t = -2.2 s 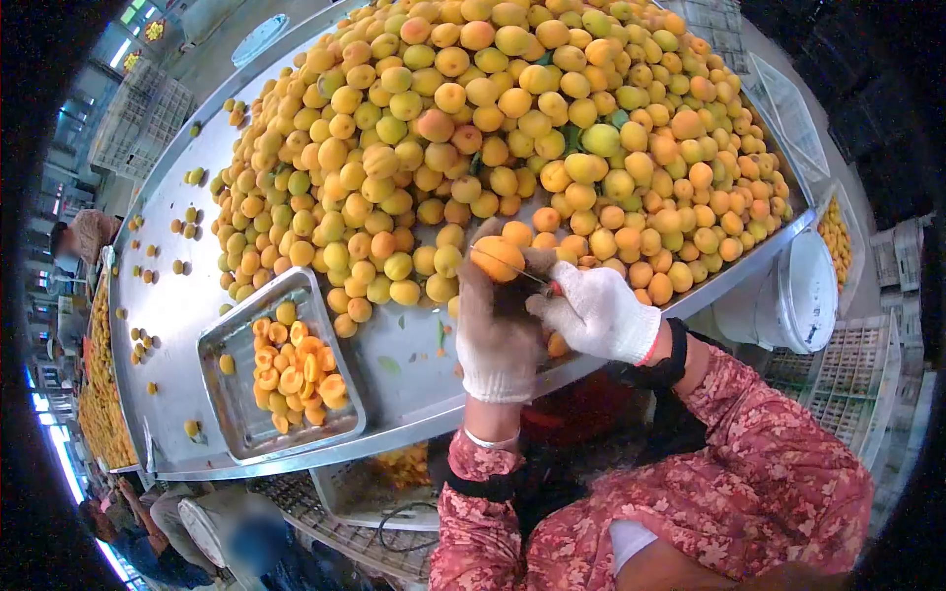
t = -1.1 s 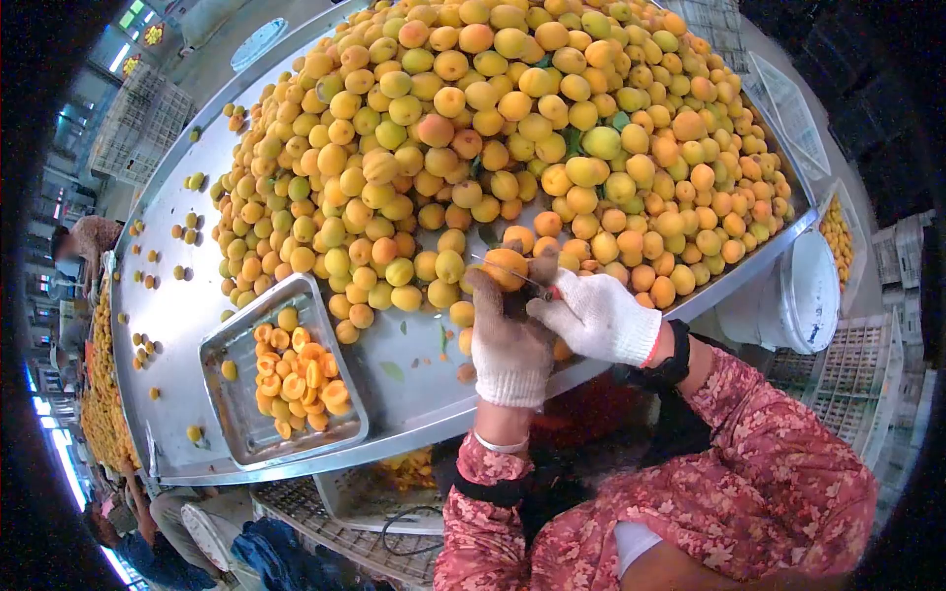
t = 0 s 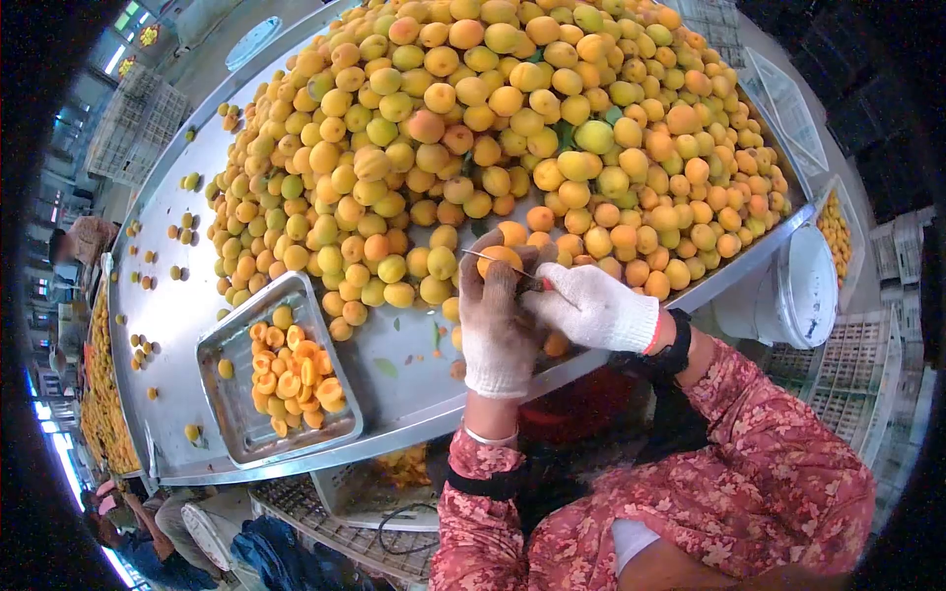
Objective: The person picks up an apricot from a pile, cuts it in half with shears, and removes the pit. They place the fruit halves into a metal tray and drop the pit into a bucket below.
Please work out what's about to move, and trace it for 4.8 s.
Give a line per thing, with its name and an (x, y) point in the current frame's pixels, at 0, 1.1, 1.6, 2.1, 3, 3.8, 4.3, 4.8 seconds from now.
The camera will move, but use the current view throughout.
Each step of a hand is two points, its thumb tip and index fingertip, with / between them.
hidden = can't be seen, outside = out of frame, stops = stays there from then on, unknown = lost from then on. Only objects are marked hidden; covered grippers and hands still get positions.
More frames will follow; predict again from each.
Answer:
red-handled curved knife: (537, 281) hidden (564, 266) (610, 199) (578, 224) (542, 251) (572, 237) (580, 240)
orange apricot: (500, 264) (511, 271) (507, 261) (571, 239) hidden hidden (521, 271) (526, 277)
left hand: (506, 268)/(497, 237) (545, 275)/(512, 236) (520, 260)/(507, 239) (568, 282)/(537, 230) (557, 270)/(554, 240) (552, 303)/(537, 272) (534, 298)/(514, 265) (516, 278)/(522, 277)
right hand: (530, 305)/(544, 297) (559, 303)/(552, 290) (556, 295)/(545, 272) (596, 214)/(588, 200) (553, 230)/(556, 226) (514, 257)/(525, 245) (532, 271)/(534, 257) (543, 268)/(535, 267)

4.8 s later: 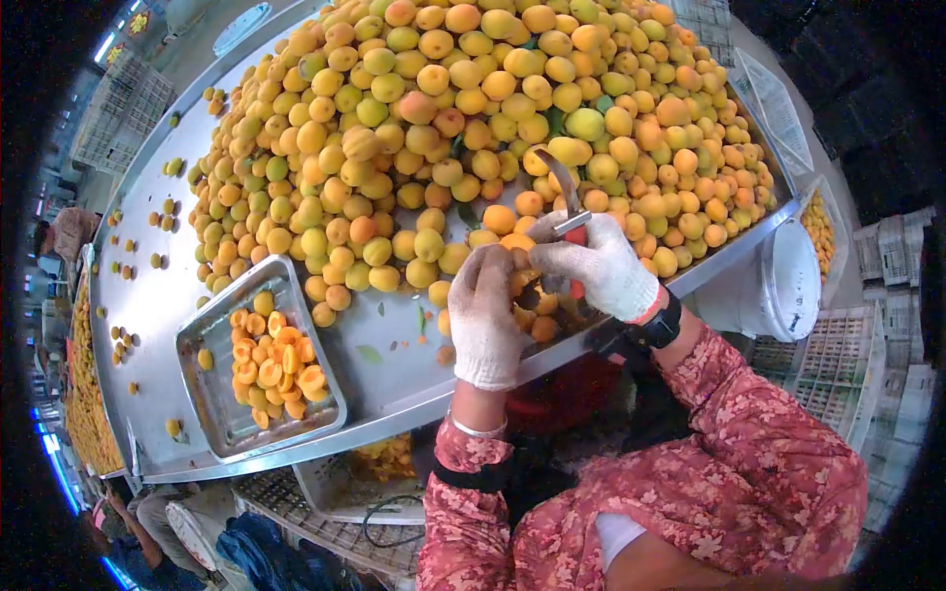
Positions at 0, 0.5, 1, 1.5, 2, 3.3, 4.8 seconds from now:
red-handled curved knife: (572, 223) (578, 216) (584, 214) (679, 172) (666, 186) (654, 171) (683, 144)
orange apricot: (517, 259) (527, 255) (531, 267) (549, 277) (550, 283) (558, 288) (279, 342)
left hand: (507, 260)/(512, 259) (531, 261)/(529, 264) (556, 281)/(532, 256) (567, 281)/(538, 248) (574, 288)/(546, 248) (584, 291)/(564, 261) (303, 331)/(287, 320)
right hand: (535, 250)/(526, 249) (547, 240)/(537, 244) (558, 237)/(543, 246) (633, 163)/(614, 168) (619, 172)/(607, 185) (623, 162)/(613, 184) (664, 135)/(647, 144)

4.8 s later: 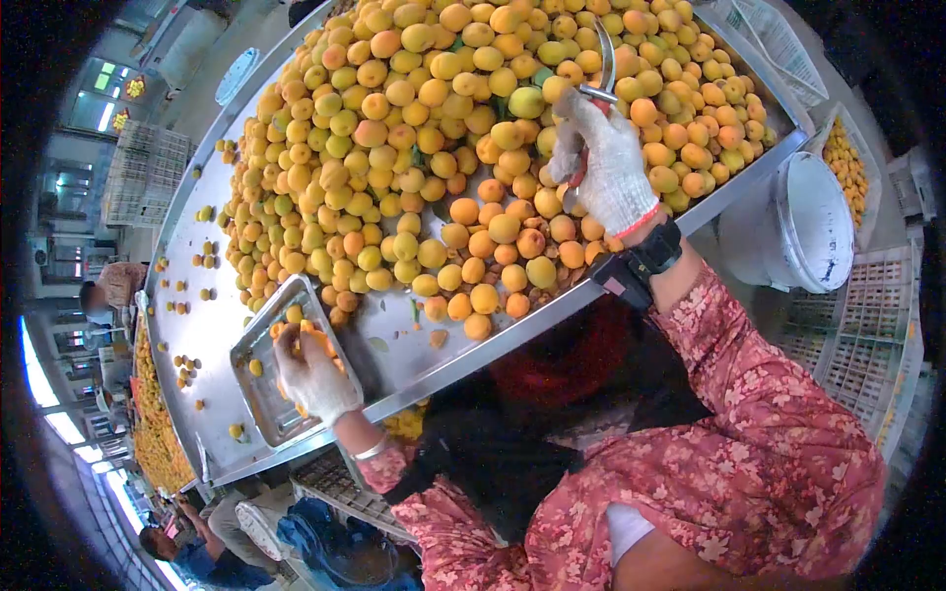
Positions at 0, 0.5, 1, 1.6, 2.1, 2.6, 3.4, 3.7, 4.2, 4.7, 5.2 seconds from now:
red-handled curved knife: (599, 96) (573, 105) (547, 126) (490, 217) (476, 237) (471, 244) (458, 240) (466, 239) (459, 264) stops
orange apricot: (455, 235) (455, 235) (465, 210) (463, 239) (447, 246) (450, 251) (447, 256) (419, 250) (416, 251) (423, 253) (424, 248)
left hand: (307, 332)/(297, 326) (454, 239)/(451, 213) (461, 222)/(458, 187) (468, 245)/(459, 216) (455, 256)/(444, 234) (442, 255)/(440, 228) (425, 262)/(431, 235) (412, 256)/(411, 226) (397, 261)/(409, 227) (402, 261)/(428, 227) (387, 261)/(424, 220)
right hand: (570, 94)/(562, 109) (567, 111)/(551, 132) (544, 131)/(528, 153) (485, 237)/(477, 225) (470, 259)/(469, 234) (460, 267)/(461, 236) (452, 248)/(463, 269) (458, 261)/(464, 255) (452, 289)/(468, 266) (459, 283)/(468, 260) (463, 282)/(476, 259)

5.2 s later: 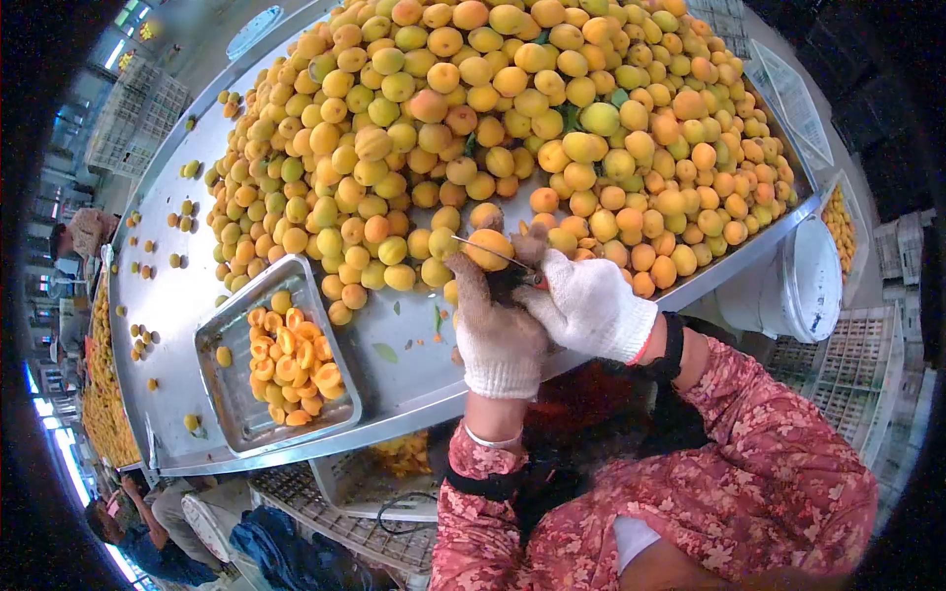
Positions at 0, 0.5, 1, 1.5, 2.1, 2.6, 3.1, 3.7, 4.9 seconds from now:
red-handled curved knife: (531, 272) (526, 277) (536, 270) (527, 275) (534, 275) (556, 239) (578, 208) (576, 224) (679, 204)
orange apricot: (489, 250) (483, 254) (494, 250) (483, 257) (489, 254) (532, 264) (543, 244) (547, 264) (562, 266)
left hand: (451, 257)/(496, 217) (486, 261)/(495, 225) (468, 255)/(497, 225) (443, 257)/(502, 229) (521, 268)/(510, 234) (549, 286)/(533, 234) (550, 267)/(539, 245) (527, 269)/(532, 254) (572, 273)/(561, 259)
right hand: (525, 295)/(543, 272) (522, 298)/(536, 274) (529, 292)/(542, 268) (518, 299)/(533, 277) (535, 303)/(532, 276) (546, 276)/(545, 236) (561, 236)/(559, 241) (566, 246)/(559, 263) (627, 195)/(619, 203)

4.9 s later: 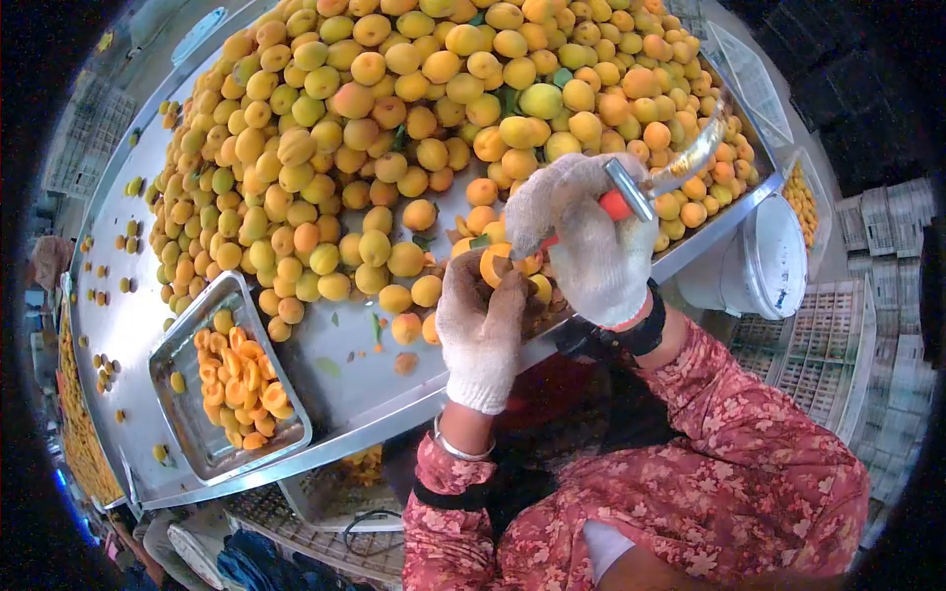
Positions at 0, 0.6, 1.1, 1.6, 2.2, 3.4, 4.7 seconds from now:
red-handled curved knife: (630, 191) (618, 187) (643, 156) (638, 176) (631, 173) (572, 199) (603, 143)
orange apricot: (500, 266) (503, 268) (517, 268) (514, 272) (527, 282) (536, 299) hidden
left hand: (512, 273)/(499, 257) (513, 276)/(501, 257) (525, 272)/(519, 254) (525, 275)/(517, 248) (532, 287)/(526, 262) (523, 281)/(526, 275) (478, 355)/(455, 316)
right hand: (566, 184)/(556, 193) (533, 185)/(548, 175) (593, 147)/(583, 183) (575, 172)/(567, 164) (576, 176)/(565, 168) (577, 134)/(583, 177) (587, 145)/(570, 165)

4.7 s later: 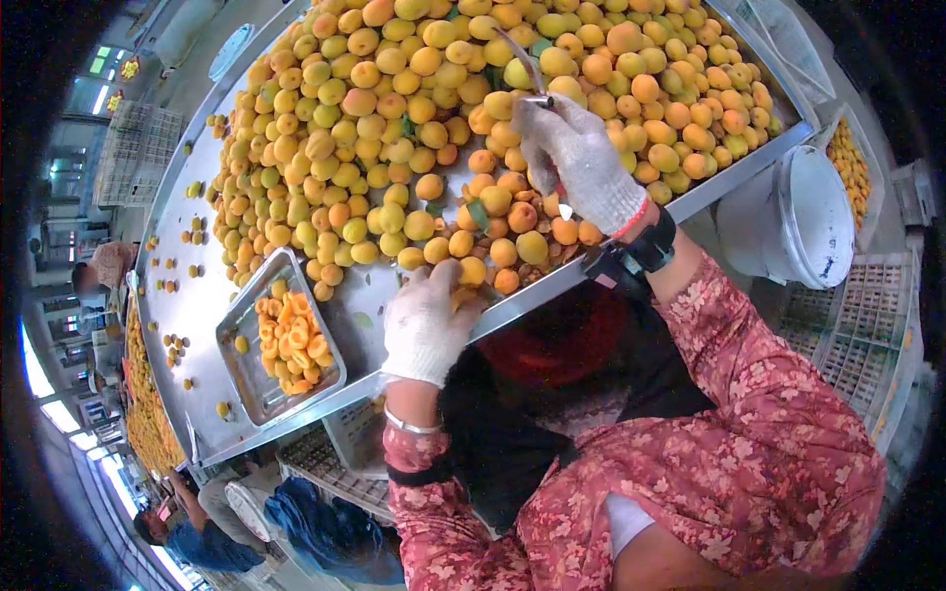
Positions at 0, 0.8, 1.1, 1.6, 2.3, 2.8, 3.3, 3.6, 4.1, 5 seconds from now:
red-handled curved knife: (541, 102) (523, 123) (547, 105) (563, 92) (571, 86) (559, 87) (517, 127) (478, 172) (492, 165) (460, 214)
orange apricot: hidden hidden hidden hidden hidden hidden (440, 161) (456, 201) (459, 187) (432, 220)
left hand: (473, 305)/(454, 270) (455, 281)/(464, 232) (458, 246)/(468, 202) (474, 225)/(498, 187) (522, 245)/(547, 220) (440, 200)/(432, 160) (446, 181)/(432, 143) (477, 215)/(445, 179) (443, 203)/(435, 169) (392, 228)/(439, 194)
right hand: (522, 107)/(517, 127) (500, 144)/(510, 150) (518, 124)/(537, 130) (535, 109)/(552, 119) (544, 98)/(550, 108) (542, 94)/(537, 109) (499, 144)/(500, 147) (470, 201)/(478, 186) (473, 201)/(479, 175) (452, 233)/(465, 227)

